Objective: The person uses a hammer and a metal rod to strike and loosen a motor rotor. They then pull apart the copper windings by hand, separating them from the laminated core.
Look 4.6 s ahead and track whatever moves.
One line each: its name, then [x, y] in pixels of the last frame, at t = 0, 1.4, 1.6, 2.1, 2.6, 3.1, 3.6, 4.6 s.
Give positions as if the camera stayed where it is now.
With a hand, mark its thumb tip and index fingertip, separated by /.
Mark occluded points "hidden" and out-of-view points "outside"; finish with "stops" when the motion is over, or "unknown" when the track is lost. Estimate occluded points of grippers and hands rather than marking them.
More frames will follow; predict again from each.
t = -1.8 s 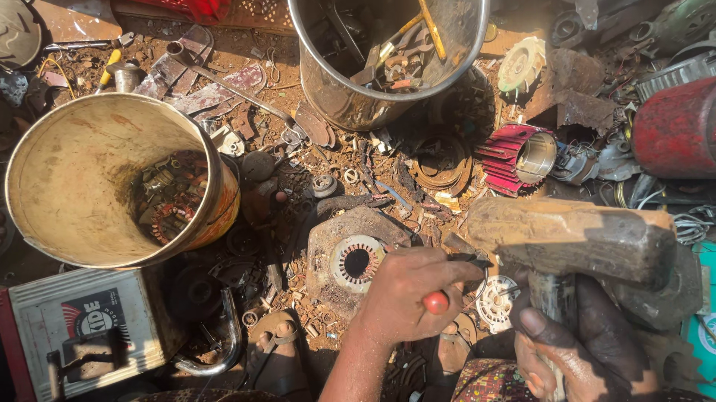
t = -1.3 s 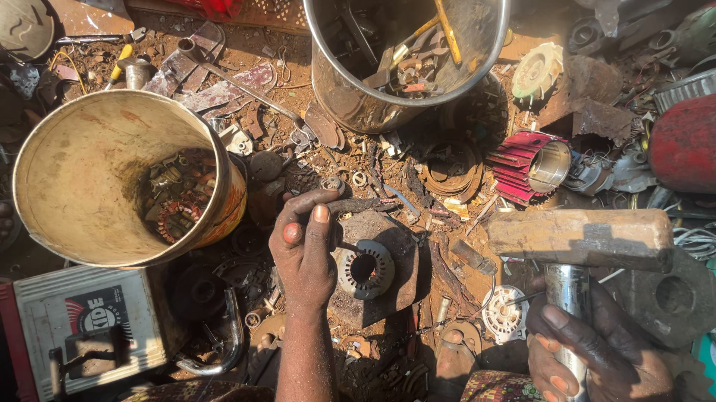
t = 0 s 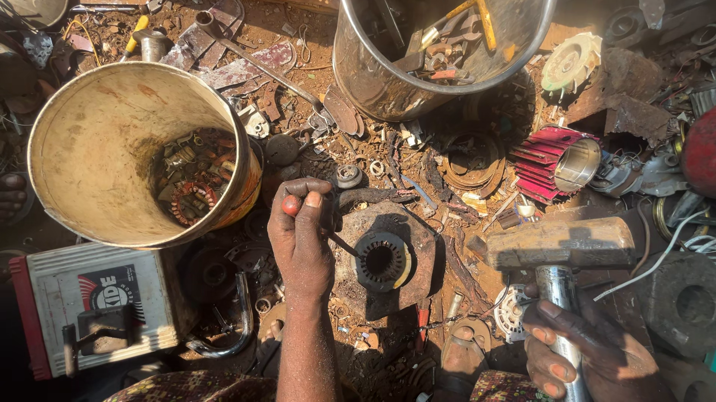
metal-handled hammer: [558, 274] [554, 304] [462, 295] [467, 280] [529, 266] [542, 254] [456, 262] [397, 291]
red-handled screwdriver: [308, 218] [401, 260] [400, 261] [397, 264] [394, 267] [333, 234] [296, 245] outside
laminated motor core: [380, 261] [380, 261] [380, 261] [380, 261] [380, 261] [380, 261] [380, 261] [393, 242]
left hand: [316, 195]/[324, 192] [411, 284]/[407, 254] [406, 287]/[402, 258] [404, 290]/[396, 267] [401, 288]/[405, 263] [351, 200]/[356, 211] [271, 195]/[253, 190] [424, 263]/[358, 206]
right hand: [558, 312]/[534, 298] [523, 359]/[533, 290] [464, 361]/[479, 294] [462, 347]/[462, 295] [513, 331]/[510, 276] [533, 298]/[515, 273] [457, 268]/[455, 271] outside

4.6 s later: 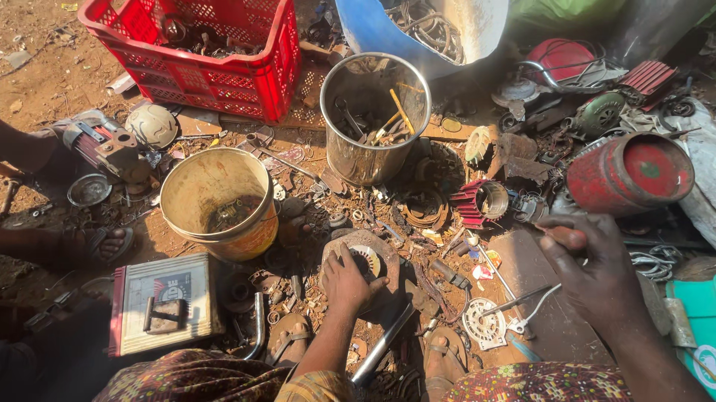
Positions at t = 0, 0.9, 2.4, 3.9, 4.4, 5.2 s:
red-handled screwdriver: [546, 231] [491, 249] [401, 324] [403, 320] [401, 314] [413, 316]
laminated motor core: [362, 262] [353, 253] [368, 283] [360, 281] [364, 280] [369, 291]
copper windings: hidden [365, 243] [377, 253] [373, 248] [372, 244] [380, 253]
left hand: [387, 280]/[339, 240] [349, 245]/[339, 238] [337, 266]/[347, 235] [314, 265]/[334, 233] [330, 248]/[339, 230] [345, 266]/[338, 237]
right hand: [542, 241]/[544, 230] [501, 268]/[487, 257] [408, 365]/[397, 346] [409, 343]/[395, 335] [401, 346]/[388, 323] [428, 329]/[422, 343]

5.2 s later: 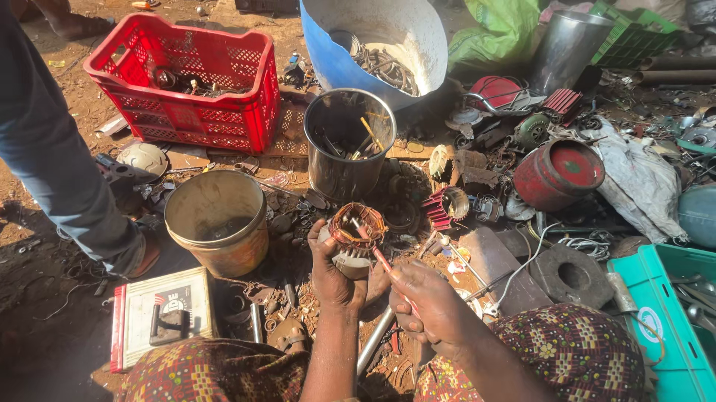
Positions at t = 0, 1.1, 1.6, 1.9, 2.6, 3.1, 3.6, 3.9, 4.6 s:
red-handled screwdriver: [386, 266] [392, 269] [384, 261] [387, 271] [375, 278] [376, 283] [372, 273] [378, 274] [372, 270]
laminated motor core: [351, 252] [355, 249] [358, 259] [364, 261] [358, 293] [356, 295] [360, 296] [368, 291] [362, 289]
copper windings: [357, 227] [365, 230] [374, 244] [378, 247] [358, 275] [359, 274] [358, 276] [359, 279] [354, 274]
left hand: [332, 237]/[324, 220] [340, 248]/[334, 216] [347, 254]/[341, 224] [346, 253]/[353, 224] [333, 267]/[336, 265] [359, 276]/[335, 265] [347, 272]/[337, 275] [339, 296]/[341, 286] [329, 279]/[328, 270]
right hand: [398, 272]/[395, 286] [405, 272]/[397, 286] [387, 281]/[380, 289] [384, 288]/[381, 293] [381, 292]/[381, 281] [378, 289]/[375, 280] [381, 278]/[382, 266] [395, 276]/[392, 261] [387, 273]/[381, 253]

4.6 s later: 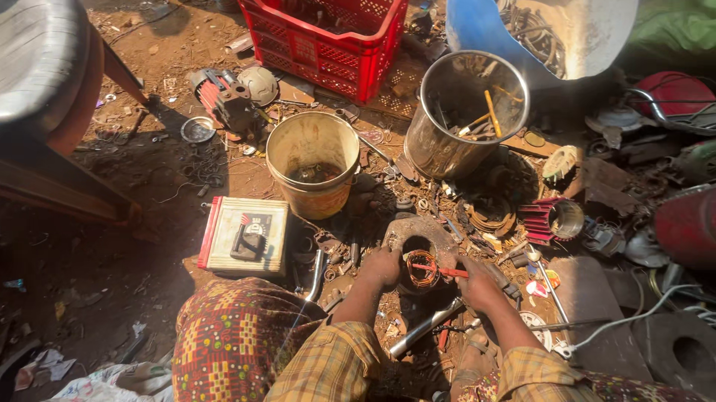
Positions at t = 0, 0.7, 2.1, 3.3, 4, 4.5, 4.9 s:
red-handled screwdriver: [442, 270] [442, 298] [435, 261] [426, 266] [425, 264] stops
laminated motor core: [417, 281] [405, 263] stops
copper windings: [421, 268] [418, 294] [423, 264] [419, 264] [419, 262] [419, 260] [420, 255]
left hand: [394, 264]/[396, 254] [410, 264]/[390, 246] [398, 270]/[396, 262] [411, 255]/[391, 267] [400, 259]/[393, 261] [406, 251]/[392, 261] [395, 259]/[390, 260]
right hand: [457, 280]/[458, 257] [486, 272]/[497, 247] [465, 271]/[455, 236] [441, 259]/[446, 263] stops

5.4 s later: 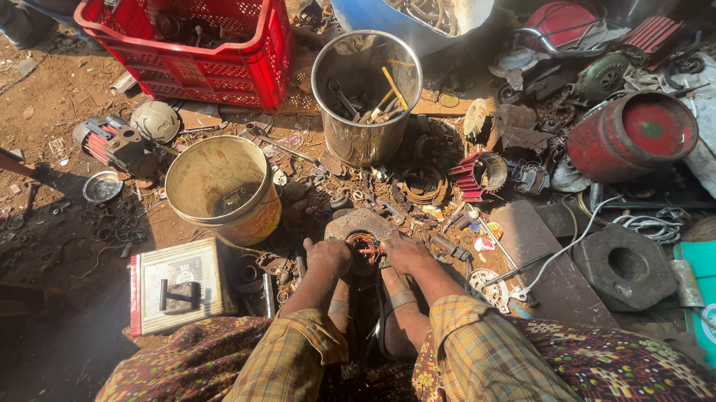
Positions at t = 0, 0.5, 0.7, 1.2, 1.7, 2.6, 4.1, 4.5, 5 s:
red-handled screwdriver: [371, 250] [373, 254] [372, 260] [373, 269] [371, 254] [369, 271] [365, 257] [368, 272] [365, 273]
copper windings: [364, 248] [365, 252] [363, 256] [363, 264] [361, 251] [360, 265] [358, 253] [362, 265] [358, 267]
left hand: [339, 257]/[337, 259] [344, 249]/[337, 260] [351, 249]/[339, 259] [350, 259]/[340, 268] [348, 248]/[337, 261] [347, 267]/[338, 275] [350, 255]/[339, 267] [351, 262]/[342, 265] [348, 264]/[338, 271]
right hand: [387, 248]/[395, 238] [387, 246]/[394, 249] [386, 252]/[390, 250] [388, 262]/[390, 255] [387, 250]/[390, 256] [374, 269]/[384, 272] [376, 259]/[386, 264] [378, 269]/[389, 267] [374, 268]/[384, 266]

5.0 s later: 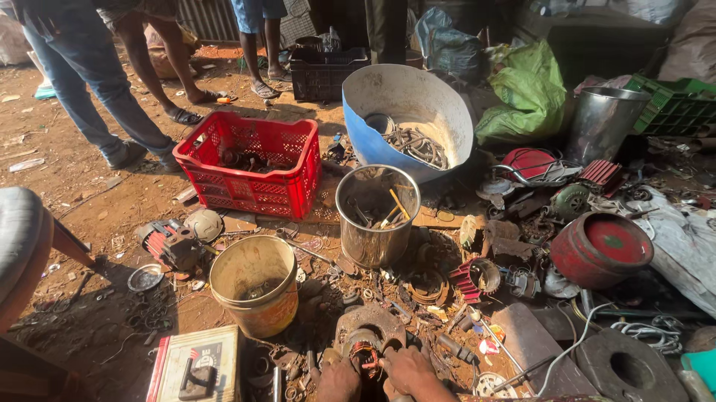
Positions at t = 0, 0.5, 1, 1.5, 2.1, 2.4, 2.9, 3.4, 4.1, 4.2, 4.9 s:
red-handled screwdriver: [371, 365] [373, 363] [370, 358] [370, 359] [372, 361] [371, 357] [371, 353] [373, 344] [378, 366] [377, 313] [385, 320]
copper windings: [365, 358] [366, 356] [364, 349] [364, 352] [367, 354] [365, 349] [365, 343] [366, 335] [370, 355] [372, 305] [386, 331]
left hand: [356, 355]/[345, 365] [355, 354]/[343, 369] [355, 352]/[347, 362] [354, 356]/[346, 369] [350, 357]/[346, 364] [356, 346]/[344, 356] [356, 342]/[346, 353] [356, 331]/[346, 342] [365, 335]/[352, 312] [364, 325]/[351, 317] [373, 328]/[357, 324]
right hand: [381, 358]/[390, 357] [383, 358]/[390, 354] [382, 354]/[387, 348] [384, 359]/[387, 349] [384, 358]/[388, 348] [383, 352]/[389, 349] [385, 353]/[391, 348] [386, 348]/[395, 345] [387, 351]/[392, 322] [392, 343]/[393, 319] [402, 320]/[419, 315]

